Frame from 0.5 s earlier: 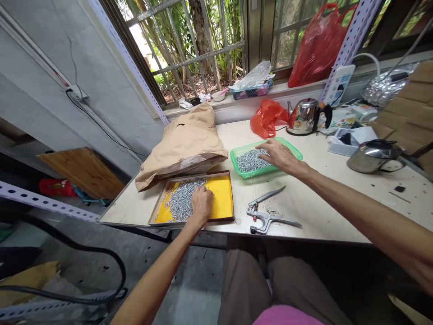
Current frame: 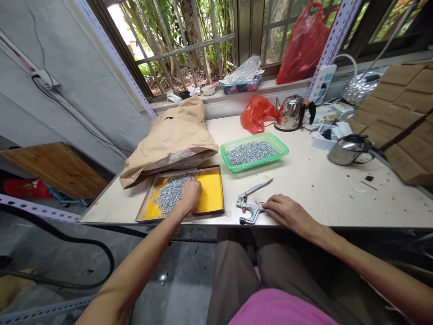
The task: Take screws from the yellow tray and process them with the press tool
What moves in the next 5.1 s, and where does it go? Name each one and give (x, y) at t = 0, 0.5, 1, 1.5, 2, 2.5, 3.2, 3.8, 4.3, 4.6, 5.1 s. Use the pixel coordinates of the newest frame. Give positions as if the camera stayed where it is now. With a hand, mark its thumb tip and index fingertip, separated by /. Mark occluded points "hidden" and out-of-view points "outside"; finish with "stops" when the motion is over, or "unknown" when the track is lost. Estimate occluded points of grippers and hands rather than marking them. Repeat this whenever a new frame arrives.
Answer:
silver plier-style press tool: (253, 204) (253, 203) (256, 201) (255, 201) (254, 201) (264, 199) (268, 196) (251, 205) (256, 207) stops
small silver screw: hidden (236, 202) (250, 210) (248, 212) (247, 213) hidden hidden hidden hidden hidden hidden
left hand: (199, 188)/(200, 190) (236, 200)/(235, 203) (253, 210)/(246, 216) (255, 211)/(245, 218) (250, 210)/(244, 218) (265, 210)/(265, 194) (268, 201)/(265, 196) (293, 228)/(288, 209) (242, 213)/(243, 211) (195, 184)/(196, 188) (196, 185)/(199, 187)
right hand: (268, 210)/(263, 210) (271, 207)/(269, 207) (272, 206)/(270, 206) (270, 213)/(261, 185) (267, 210)/(266, 190) (272, 212)/(268, 193) (274, 200)/(272, 194) (251, 200)/(247, 200) (240, 165)/(237, 167) (256, 167)/(252, 164) (277, 202)/(271, 205)

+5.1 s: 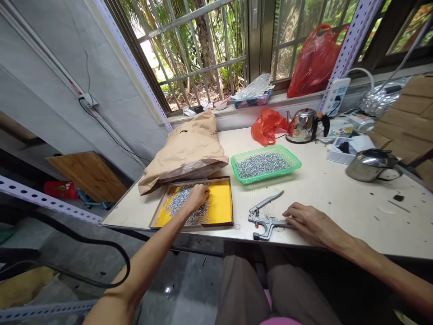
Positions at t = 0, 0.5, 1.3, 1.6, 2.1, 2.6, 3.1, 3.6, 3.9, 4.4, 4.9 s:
silver plier-style press tool: (266, 219) (271, 216) (272, 218) (268, 214) (269, 214) (268, 214) (267, 215) (282, 213) (280, 214) (266, 216) (267, 213)
small silver screw: hidden (238, 203) (256, 224) (260, 225) (258, 225) (258, 225) (259, 225) hidden hidden hidden hidden
left hand: (207, 194)/(210, 196) (241, 204)/(237, 206) (260, 220)/(253, 219) (264, 223)/(257, 228) (261, 227)/(255, 229) (264, 228)/(258, 229) (264, 227)/(257, 230) (280, 224)/(279, 207) (280, 219)/(277, 213) (300, 237)/(300, 223) (311, 264)/(306, 240)
right hand: (290, 217)/(284, 220) (243, 201)/(241, 201) (280, 213)/(272, 205) (288, 227)/(285, 218) (291, 222)/(285, 220) (286, 229)/(273, 194) (284, 224)/(280, 205) (288, 227)/(284, 209) (287, 219)/(288, 216) (289, 199)/(286, 199) (254, 231)/(258, 234)

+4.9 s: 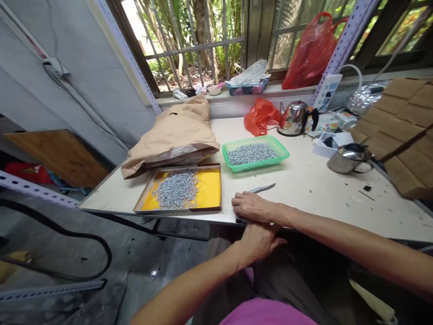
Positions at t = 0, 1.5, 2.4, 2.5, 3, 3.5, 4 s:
silver plier-style press tool: (252, 200) (250, 203) (254, 201) (254, 201) (253, 201) (257, 202) (265, 201)
left hand: (287, 244)/(285, 223) (208, 181)/(208, 184) (246, 213)/(240, 213) (246, 213)/(241, 214) (247, 214)/(242, 213) (251, 208)/(247, 202) (265, 208)/(260, 198)
right hand: (239, 216)/(242, 219) (265, 211)/(261, 208) (268, 209)/(266, 207) (267, 209)/(266, 207) (265, 214)/(261, 186) (264, 210)/(266, 198) (272, 207)/(272, 200)

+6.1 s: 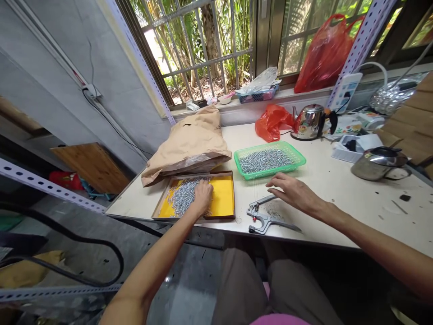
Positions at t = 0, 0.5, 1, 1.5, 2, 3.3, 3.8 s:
silver plier-style press tool: (264, 217) (265, 212) (266, 210) (265, 211) (263, 209) (276, 204) (277, 204)
left hand: (208, 189)/(210, 191) (254, 213)/(252, 216) (255, 218)/(253, 224) (255, 219)/(251, 224) (255, 219)/(251, 224) (277, 211)/(273, 203) (277, 214)/(273, 205)
right hand: (270, 188)/(267, 187) (279, 221)/(277, 220) (280, 220)/(277, 219) (280, 225)/(273, 194) (277, 222)/(275, 197) (284, 210)/(284, 205) (283, 214)/(282, 206)

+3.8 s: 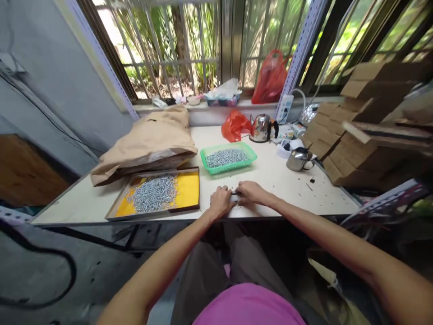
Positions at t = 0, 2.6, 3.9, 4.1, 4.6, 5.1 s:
silver plier-style press tool: (235, 197) (228, 202) stops
left hand: (235, 205)/(232, 199) (213, 197)/(215, 198) (220, 214)/(217, 219) (215, 214)/(214, 218) (217, 160)/(218, 164) unknown
right hand: (239, 204)/(239, 198) (261, 189)/(255, 179) (235, 205)/(229, 205) (235, 205)/(230, 204) stops

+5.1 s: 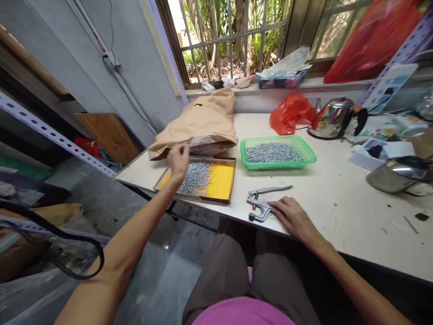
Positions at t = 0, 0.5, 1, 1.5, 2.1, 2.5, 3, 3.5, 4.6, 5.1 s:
small silver screw: hidden hidden hidden (236, 194) (254, 207) (252, 207) hidden hidden (253, 209) (252, 211)
right hand: (272, 210)/(267, 205) (271, 212)/(266, 206) (272, 213)/(268, 206) (271, 208)/(266, 203) (272, 206)/(267, 201) (270, 206)/(267, 202) (280, 197)/(272, 192) (273, 183)/(272, 187) (278, 211)/(270, 204) (277, 213)/(268, 180)

